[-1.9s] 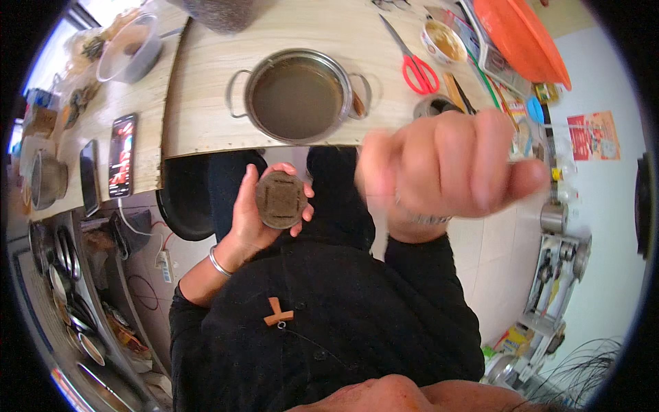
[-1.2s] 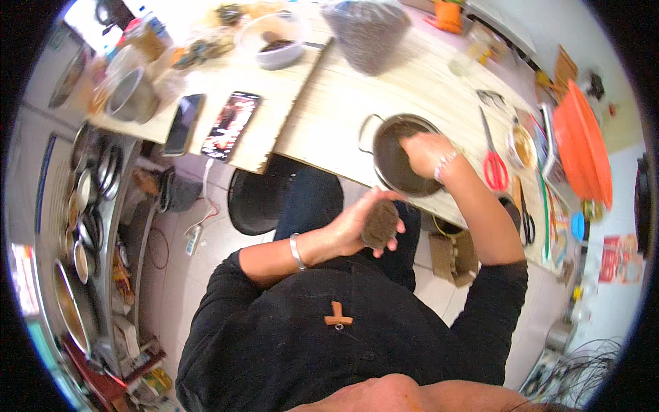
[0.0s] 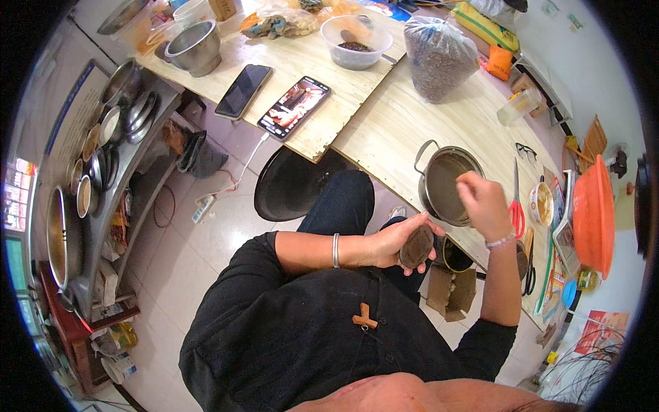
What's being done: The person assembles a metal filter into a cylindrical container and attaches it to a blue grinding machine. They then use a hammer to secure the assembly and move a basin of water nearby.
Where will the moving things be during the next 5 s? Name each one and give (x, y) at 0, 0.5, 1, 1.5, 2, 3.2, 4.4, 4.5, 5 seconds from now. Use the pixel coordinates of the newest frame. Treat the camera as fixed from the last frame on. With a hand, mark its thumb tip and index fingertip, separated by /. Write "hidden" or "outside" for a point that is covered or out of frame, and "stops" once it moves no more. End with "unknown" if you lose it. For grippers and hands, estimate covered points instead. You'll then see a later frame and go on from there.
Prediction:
thick brown-crusted metal die disc: (416, 247) (415, 258) (411, 252) (416, 253) (404, 277) hidden hidden hidden hidden
dark perforated metal filter disc: (520, 268) (520, 268) (520, 268) (511, 271) (422, 264) (489, 183) (584, 194) (588, 243) (541, 410)
steel cylindrical collar: (520, 262) (520, 262) (520, 262) (520, 262) (520, 262) (517, 256) (487, 364) (464, 380) outside
left hand: (426, 210)/(442, 235) (426, 223)/(437, 245) (421, 221)/(430, 245) (427, 223)/(434, 247) (428, 234)/(440, 269) (506, 177)/(489, 181) (599, 191)/(584, 198) (601, 241)/(587, 245) outside
right hand: (465, 186)/(465, 186) (459, 202)/(457, 194) (509, 273)/(512, 268) (516, 278)/(515, 277) (441, 269)/(440, 262) (513, 273)/(513, 275) (463, 370)/(455, 373) (441, 381)/(433, 384) outside

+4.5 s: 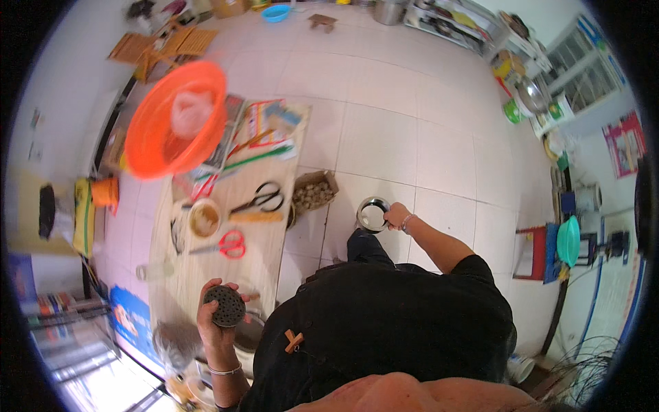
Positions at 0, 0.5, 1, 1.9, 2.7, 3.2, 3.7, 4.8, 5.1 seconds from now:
dark perforated metal filter disc: (224, 306) (399, 121) (492, 124) (514, 256) (520, 271) (557, 244) (556, 259) (578, 295) (586, 295)
steel cylindrical collar: (374, 214) (439, 196) (473, 223) (506, 255) (507, 271) (534, 284) (535, 316) (554, 343) (565, 333)
left hand: (214, 300)/(219, 279) (396, 107)/(399, 111) (492, 121)/(494, 127) (524, 261)/(507, 268) (523, 271)/(509, 282) (552, 245)/(548, 253) (552, 256)/(551, 258) (572, 292)/(571, 292) (580, 293)/(581, 292)
right hand: (384, 219)/(389, 224) (444, 206)/(439, 213) (470, 229)/(465, 230) (497, 261)/(491, 259) (505, 280)/(499, 281) (537, 287)/(535, 287) (536, 320)/(534, 320) (557, 345)/(556, 345) (567, 336)/(565, 337)

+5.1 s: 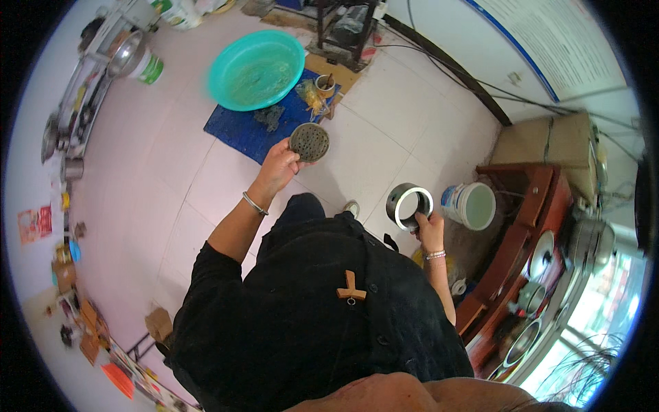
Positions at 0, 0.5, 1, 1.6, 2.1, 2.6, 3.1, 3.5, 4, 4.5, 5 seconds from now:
dark perforated metal filter disc: (309, 142) (293, 142) (287, 157) (287, 151) (278, 148) stops
steel cylindrical collar: (409, 207) (398, 134) (370, 97) (354, 105) (330, 114) (306, 113) (308, 131) (307, 124) (291, 100) (285, 72) (304, 59)
small dark-handled brush: (327, 80) (327, 80) (327, 80) (327, 80) (327, 80) (327, 80) (328, 95) (330, 72) (333, 34) outside outside
left hand: (299, 155)/(309, 140) (289, 144)/(293, 141) (288, 159)/(287, 161) (287, 156)/(286, 160) (296, 111)/(320, 102) (285, 116)/(300, 104) (286, 136)/(301, 122) (285, 129)/(300, 115) (272, 97)/(288, 92) (269, 69)/(280, 65) (276, 58)/(291, 52)
right hand: (418, 214)/(417, 216) (411, 134)/(410, 137) (378, 91)/(379, 95) (360, 95)/(357, 96) (337, 107)/(340, 110) (333, 80)/(336, 74) (335, 93)/(337, 94) (330, 95)/(332, 97) (351, 31)/(354, 36) outside outside

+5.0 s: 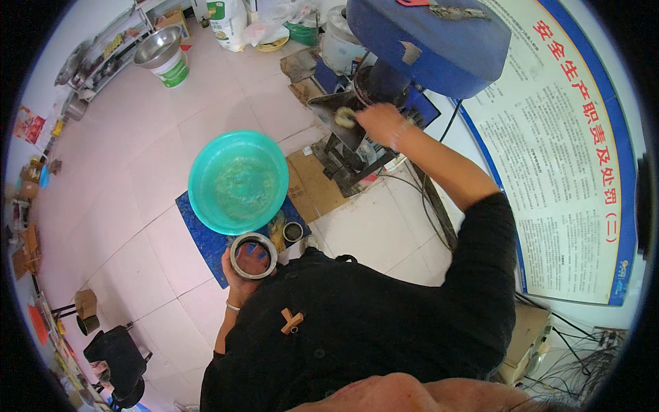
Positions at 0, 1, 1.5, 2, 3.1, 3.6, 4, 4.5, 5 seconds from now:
steel cylindrical collar: (253, 256) (222, 244) (217, 243) (225, 244) (217, 250) (215, 252) (216, 252) (214, 250) (209, 256)
small dark-handled brush: (350, 117) (338, 107) (367, 109) (365, 111) (376, 110) (377, 109) (377, 108) (379, 106) (306, 148)
left hand: (226, 248)/(248, 236) (201, 232)/(223, 223) (195, 232)/(215, 224) (203, 231)/(225, 221) (196, 240)/(217, 228) (195, 242)/(216, 230) (196, 242)/(219, 231) (193, 242)/(214, 229) (188, 245)/(211, 235)
right hand: (373, 127)/(370, 123) (354, 121)/(360, 121) (376, 119)/(381, 120) (373, 126)/(376, 125) (383, 121)/(387, 121) (387, 121)/(392, 122) (383, 117)/(389, 117) (386, 113)/(391, 112) (380, 109)/(387, 109)

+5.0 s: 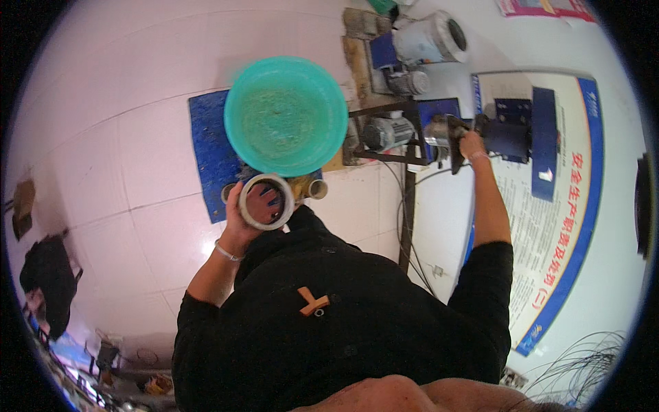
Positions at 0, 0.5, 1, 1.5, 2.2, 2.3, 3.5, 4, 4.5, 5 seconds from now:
steel cylindrical collar: (266, 202) (288, 171) (304, 224) (316, 268) (266, 302) (264, 309) (265, 341) (275, 350) (278, 329) (290, 295)
small dark-handled brush: (428, 149) (348, 172) (307, 216) (318, 253) (270, 304) (270, 299) (286, 371) (284, 347) (292, 321) (299, 272)
left hand: (239, 179)/(274, 175) (255, 152)/(286, 143) (274, 233)/(284, 196) (284, 288)/(289, 241) (224, 317)/(262, 284) (223, 330)/(252, 290) (224, 378)/(241, 329) (259, 384)/(246, 317) (273, 350)/(258, 290) (288, 302)/(276, 253)
right hand: (464, 142)/(466, 143) (378, 185)/(370, 174) (331, 218)/(320, 213) (341, 248)/(329, 245) (298, 296)/(286, 294) (296, 294)/(284, 290) (317, 352)/(309, 364) (330, 324)/(312, 328) (331, 302)/(328, 301) (331, 263)/(326, 256)

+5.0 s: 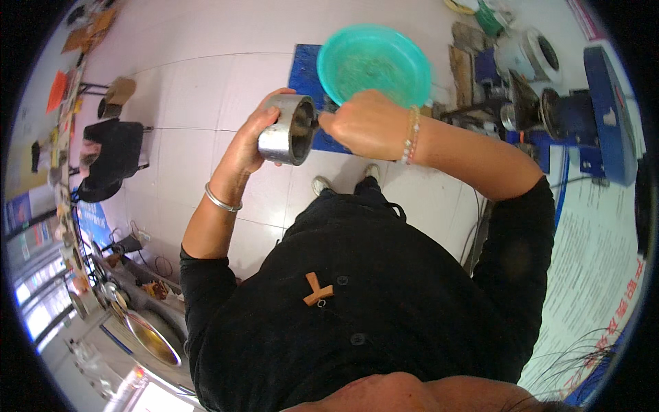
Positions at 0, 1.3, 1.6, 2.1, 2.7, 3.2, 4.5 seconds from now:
steel cylindrical collar: (287, 129) (321, 144) (323, 130) (325, 124) (295, 112) (287, 176) (280, 200)
small dark-handled brush: (310, 123) hidden (386, 124) (333, 110) (341, 90) (383, 149) hidden
left hand: (275, 105)/(296, 94) (294, 129)/(323, 129) (296, 117)/(320, 113) (296, 105)/(330, 106) (267, 97)/(289, 87) (261, 161)/(286, 152) (257, 200)/(272, 186)
right hand: (344, 128)/(344, 123) (381, 149)/(381, 151) (403, 134)/(400, 133) (350, 126)/(351, 120) (368, 95)/(363, 107) (390, 154)/(391, 154) (311, 132)/(302, 114)

